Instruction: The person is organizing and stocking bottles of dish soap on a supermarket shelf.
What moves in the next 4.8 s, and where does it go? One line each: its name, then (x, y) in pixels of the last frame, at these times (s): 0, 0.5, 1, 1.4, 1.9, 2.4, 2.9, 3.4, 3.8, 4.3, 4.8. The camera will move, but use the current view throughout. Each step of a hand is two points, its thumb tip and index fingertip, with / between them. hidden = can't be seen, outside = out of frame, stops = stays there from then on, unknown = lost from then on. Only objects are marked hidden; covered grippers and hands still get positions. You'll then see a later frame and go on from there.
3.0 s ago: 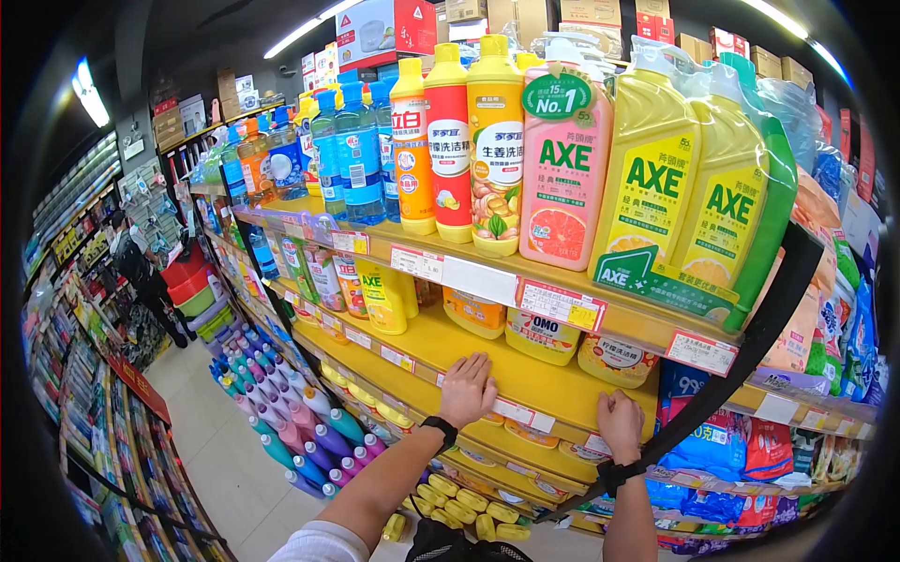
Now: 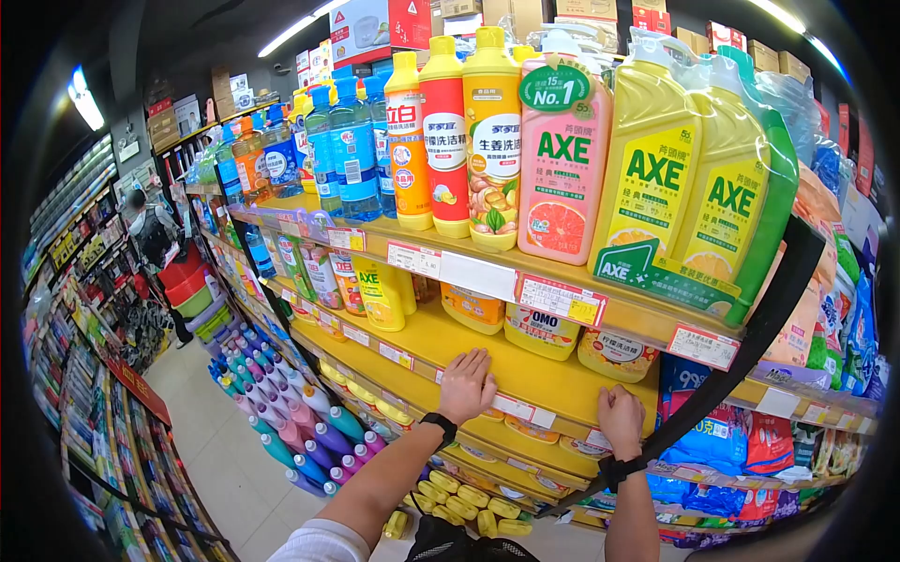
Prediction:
yellow dish soap jug with red and white label: (617, 353) (617, 353) (617, 353) (617, 353) (617, 353) (617, 353) (617, 353) (617, 353) (617, 351) (595, 342) (540, 327)
yellow dish soap jug with orange label: (472, 308) (472, 308) (472, 308) (472, 308) (472, 308) (477, 311) (478, 315) (453, 331) (456, 330) stops
yellow OMO dish soap jug: (541, 330) (541, 330) (541, 330) (541, 330) (541, 330) (541, 330) (541, 330) (541, 330) (541, 330) (525, 324) (495, 315)

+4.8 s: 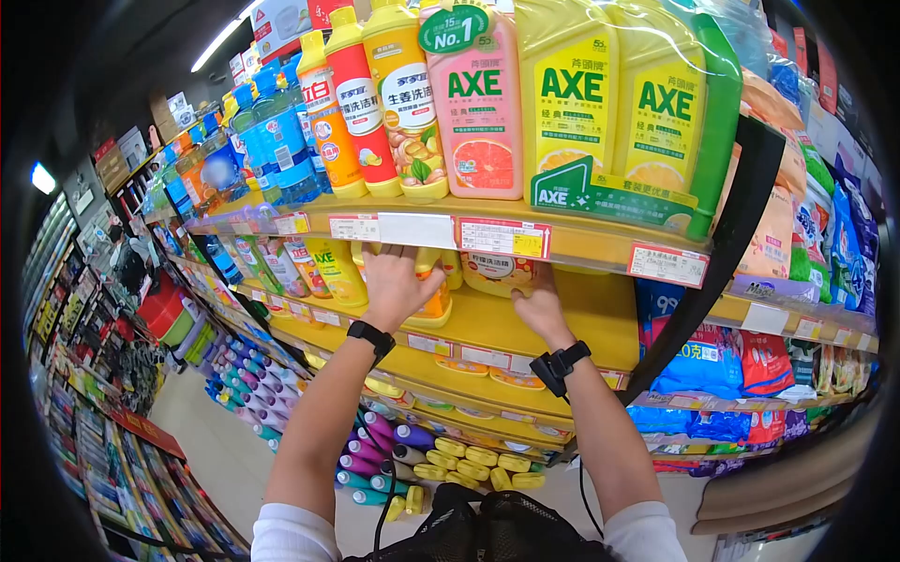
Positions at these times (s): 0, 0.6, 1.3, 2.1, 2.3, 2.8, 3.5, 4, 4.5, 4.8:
yellow dish soap jug with orange label: (420, 291) (475, 302) (579, 291) (589, 286) stops
yellow OMO dish soap jug: (450, 268) (422, 265) stops
left hand: (437, 266)/(423, 233) (508, 279)/(490, 248) (647, 277)/(643, 254) (563, 321)/(556, 288) (493, 325)/(481, 300) (452, 331)/(444, 316) stops
right hand: (515, 288)/(534, 254) (512, 341)/(542, 301) (595, 317)/(617, 289) (601, 327)/(604, 330) (581, 329)/(592, 340) stops

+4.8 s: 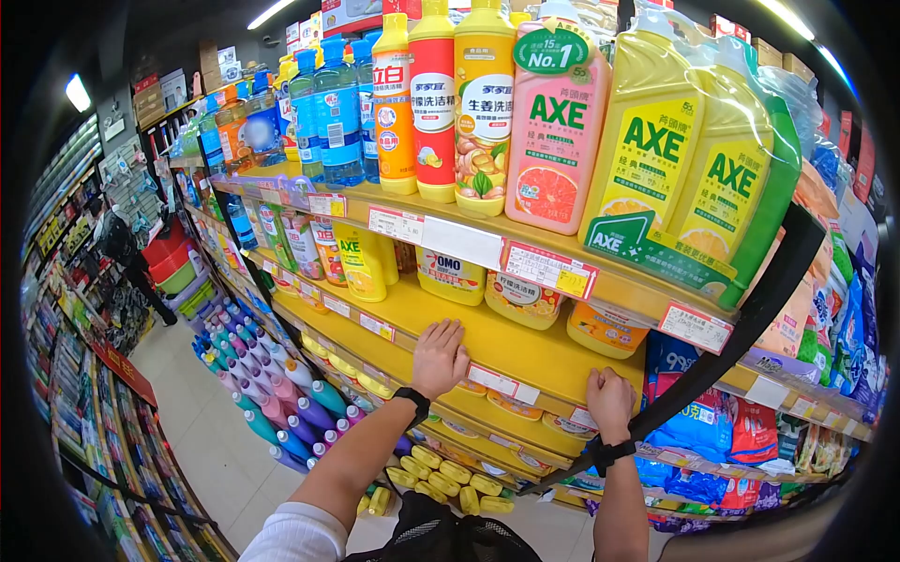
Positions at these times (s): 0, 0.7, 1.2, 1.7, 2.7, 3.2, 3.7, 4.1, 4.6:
yellow OMO dish soap jug: (451, 275) (451, 275) (451, 275) (451, 275) (451, 275) (451, 275) (458, 283) (451, 284) (428, 298)
left hand: (461, 348)/(460, 330) (462, 348)/(460, 330) (461, 348)/(459, 330) (461, 348)/(459, 330) (463, 349)/(459, 325) (477, 260)/(478, 237) (485, 251)/(484, 222) (477, 265)/(478, 230) (440, 303)/(434, 254)
right hand: (595, 372)/(600, 388) (594, 371)/(600, 387) (595, 371)/(600, 387) (595, 372)/(600, 386) (596, 371)/(599, 384) (597, 372)/(599, 385) (597, 373)/(599, 383) (597, 370)/(601, 383) (619, 331)/(652, 316)

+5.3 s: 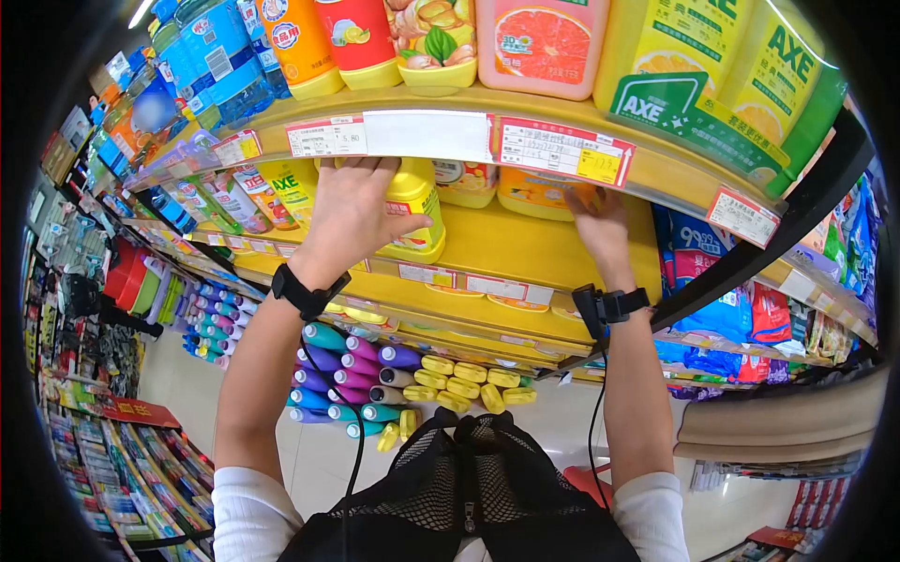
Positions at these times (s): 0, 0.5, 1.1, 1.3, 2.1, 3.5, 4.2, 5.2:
yellow dish soap jug with red and white label: (464, 181) (447, 183) (424, 185) stops
yellow dish soap jug with orange label: (546, 194) (513, 196) stops
yellow OMO dish soap jug: (399, 214) (395, 208) (519, 225) (595, 238) (614, 227) (610, 218) stops
left hand: (416, 217)/(402, 146) (424, 216)/(404, 143) (574, 246)/(570, 165) (648, 256)/(662, 195) (659, 196)/(655, 177) (452, 256)/(448, 238) stops
right hand: (564, 191)/(583, 174) (511, 249)/(550, 217) (536, 285)/(582, 232) (600, 281)/(635, 240) (622, 232)/(647, 207) (602, 251)/(612, 265) stops

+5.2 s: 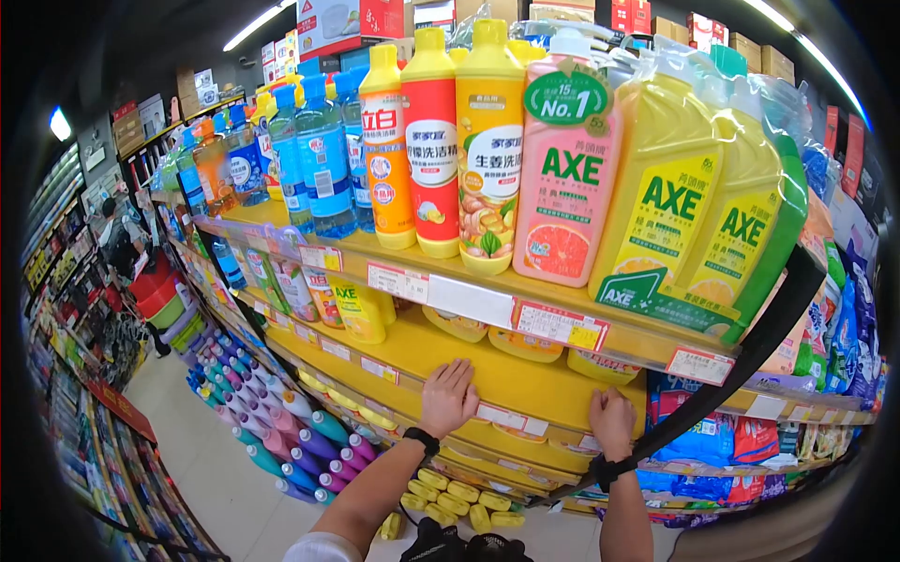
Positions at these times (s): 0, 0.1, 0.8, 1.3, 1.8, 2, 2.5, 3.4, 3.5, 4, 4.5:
yellow dish soap jug with red and white label: (456, 325) (456, 325) (456, 325) (456, 325) (462, 326) (459, 325) (458, 326) (452, 336) (449, 342) stops
yellow OMO dish soap jug: (603, 367) (603, 367) (603, 367) (603, 367) (603, 367) (603, 367) (603, 367) (603, 367) (603, 367) (605, 361) (586, 354)
left hand: (471, 386)/(469, 370) (471, 386)/(468, 370) (474, 387)/(469, 373) (469, 326)/(469, 297) (471, 296)/(471, 277) (470, 294)/(465, 275) (473, 292)/(471, 270) (487, 306)/(487, 284) (477, 317)/(476, 290) (475, 326)/(468, 293) (475, 325)/(468, 293)
right hand: (597, 394)/(604, 405) (597, 393)/(603, 405) (597, 393)/(603, 403) (598, 393)/(604, 403) (598, 394)/(603, 404) (598, 393)/(603, 404) (596, 395)/(602, 403) (597, 394)/(603, 406) (597, 393)/(602, 402) (619, 353)/(647, 337) (605, 347)/(622, 330)

